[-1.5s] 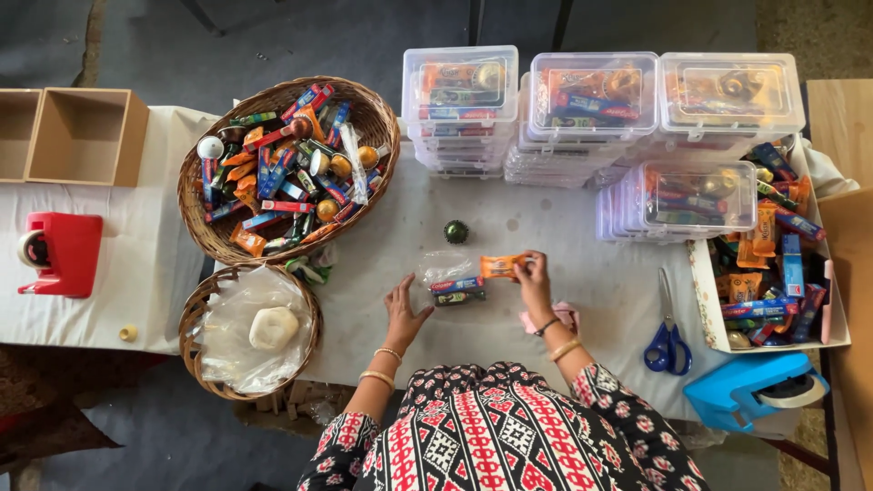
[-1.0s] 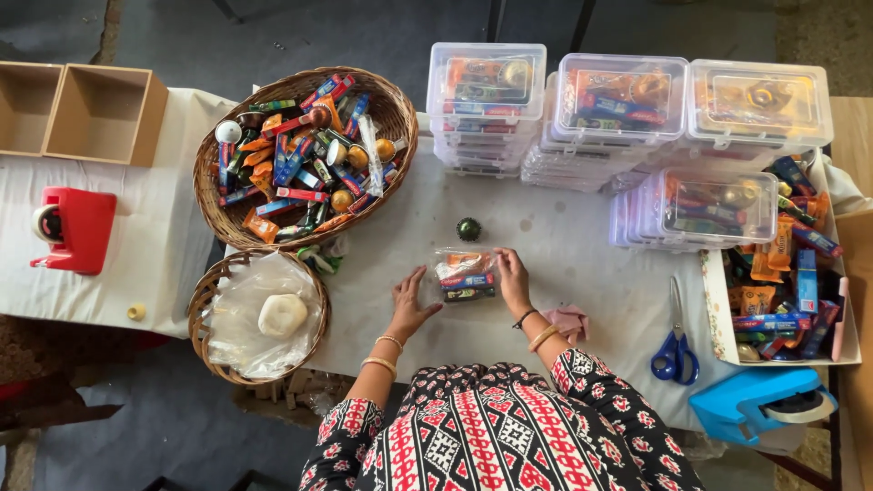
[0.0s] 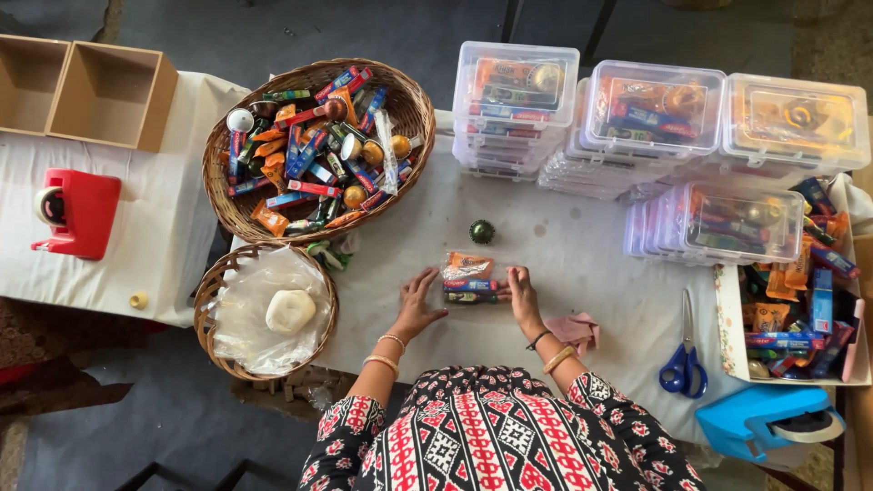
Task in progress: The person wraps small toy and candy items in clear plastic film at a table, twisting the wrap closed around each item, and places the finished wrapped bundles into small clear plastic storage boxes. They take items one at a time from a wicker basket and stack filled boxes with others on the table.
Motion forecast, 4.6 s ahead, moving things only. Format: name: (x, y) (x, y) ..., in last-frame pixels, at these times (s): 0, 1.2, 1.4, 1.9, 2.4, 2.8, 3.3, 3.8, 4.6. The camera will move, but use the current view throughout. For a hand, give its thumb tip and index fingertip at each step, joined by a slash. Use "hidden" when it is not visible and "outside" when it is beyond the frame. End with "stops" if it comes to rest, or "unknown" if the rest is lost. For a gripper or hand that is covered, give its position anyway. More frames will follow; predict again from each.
small round dark green bottle: (482, 232) (529, 277) (506, 271) (498, 263) (492, 261) stops
pink cloth: (574, 333) (574, 333) (574, 333) (574, 333) (574, 333) (574, 333) (574, 333) (574, 333) (596, 336)
right hand: (513, 269)/(507, 269) (522, 288)/(531, 265) (501, 282)/(511, 259) (493, 273)/(507, 255) (506, 262)/(504, 256) (491, 264)/(500, 265) (497, 261)/(502, 253) (502, 265)/(513, 254) (584, 355)/(589, 327)

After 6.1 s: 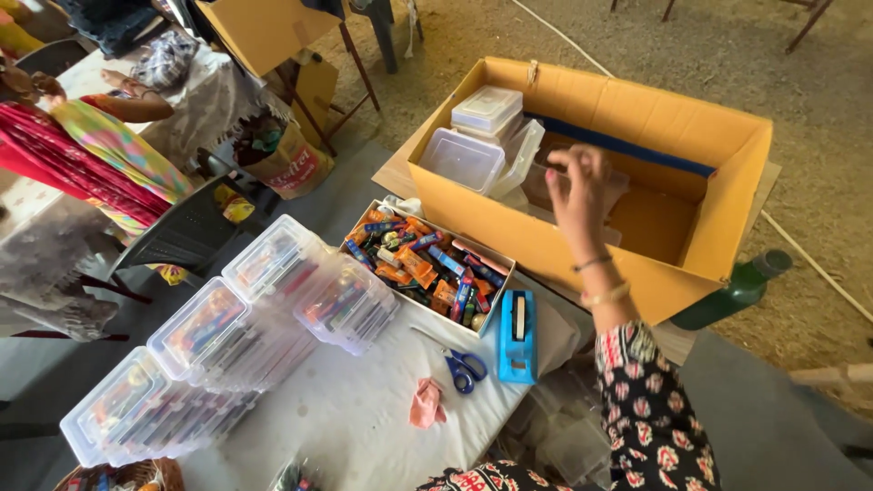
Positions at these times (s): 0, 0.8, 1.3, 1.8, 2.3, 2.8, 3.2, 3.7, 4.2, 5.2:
pink cloth: (427, 404) (427, 404) (427, 404) (427, 404) (427, 404) (418, 396) outside outside outside outside
empty clear plastic hinged box: (518, 161) (529, 148) (557, 141) (475, 239) (340, 438) (353, 472) (330, 474) (316, 484) (320, 480) (303, 479)
right hand: (547, 168)/(555, 160) (523, 157)/(524, 148) (582, 149)/(575, 130) (540, 267)/(533, 255) (401, 427)/(391, 394) (416, 400)/(413, 393) outside outside outside outside/(340, 487)

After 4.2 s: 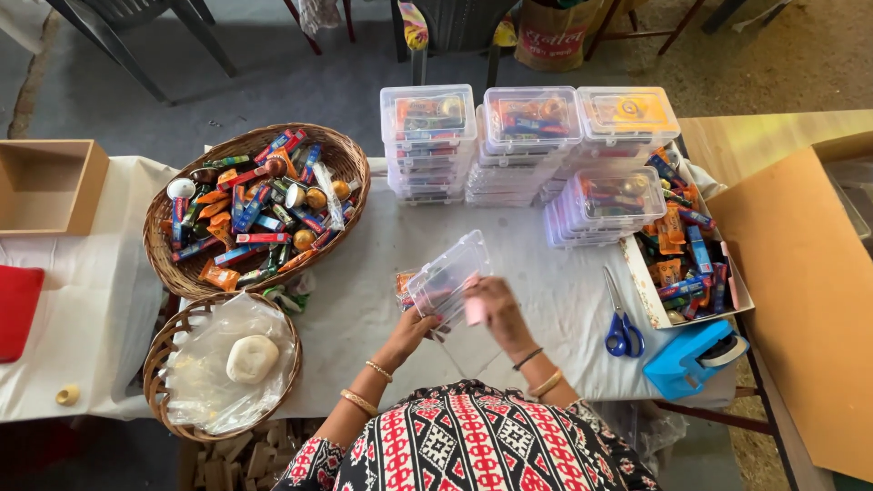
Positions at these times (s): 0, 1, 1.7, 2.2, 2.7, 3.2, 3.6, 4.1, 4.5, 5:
pink cloth: (475, 306) (477, 322) (446, 360) (490, 314) (449, 303) (510, 276) (456, 304) (454, 332) (521, 281) (517, 278)
empty clear plastic hinged box: (457, 297) (458, 286) (442, 280) (466, 322) (489, 286) (470, 291) (466, 274) (461, 264) (463, 265) (482, 294)
left hand: (438, 320)/(446, 297) (429, 296)/(433, 278) (411, 288)/(415, 274) (453, 318)/(457, 306) (448, 300)/(446, 309) (434, 297)/(446, 289) (422, 289)/(433, 282) (413, 282)/(430, 271) (420, 286)/(436, 279) (440, 300)/(452, 295)
right hand: (471, 313)/(462, 300) (472, 319)/(474, 317) (441, 362)/(442, 345) (489, 345)/(488, 330) (444, 320)/(444, 299) (502, 270)/(502, 252) (455, 315)/(441, 295) (453, 332)/(447, 317) (494, 302)/(507, 279) (509, 283)/(515, 260)

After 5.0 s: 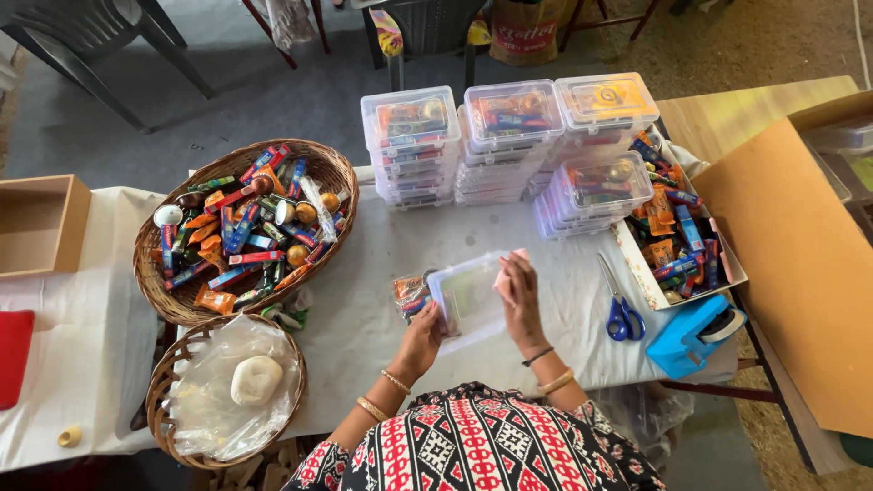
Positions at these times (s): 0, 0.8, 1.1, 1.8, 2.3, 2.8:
orange packet: (408, 288) (408, 288) (408, 288) (408, 288) (403, 316) (411, 294)
small round dark green bottle: (430, 282) (430, 282) (430, 282) (430, 282) (428, 301) (435, 280)
clear plastic pouch with toiletries: (415, 299) (415, 299) (415, 299) (417, 301) (418, 317) (430, 288)
pink cloth: (507, 278) (546, 306) (535, 307) (574, 314) stops
empty clear plastic hinged box: (473, 297) (506, 277) (495, 268) stops
left hand: (434, 307)/(445, 300) (427, 339)/(423, 315) (409, 346)/(393, 327) (404, 299)/(395, 280) (393, 322)/(393, 314) (394, 306)/(396, 301)
right hand: (501, 283)/(504, 260) (538, 306)/(550, 297) (527, 302)/(536, 297) (509, 318)/(509, 314) (461, 319)/(464, 317) (464, 303)/(471, 304)

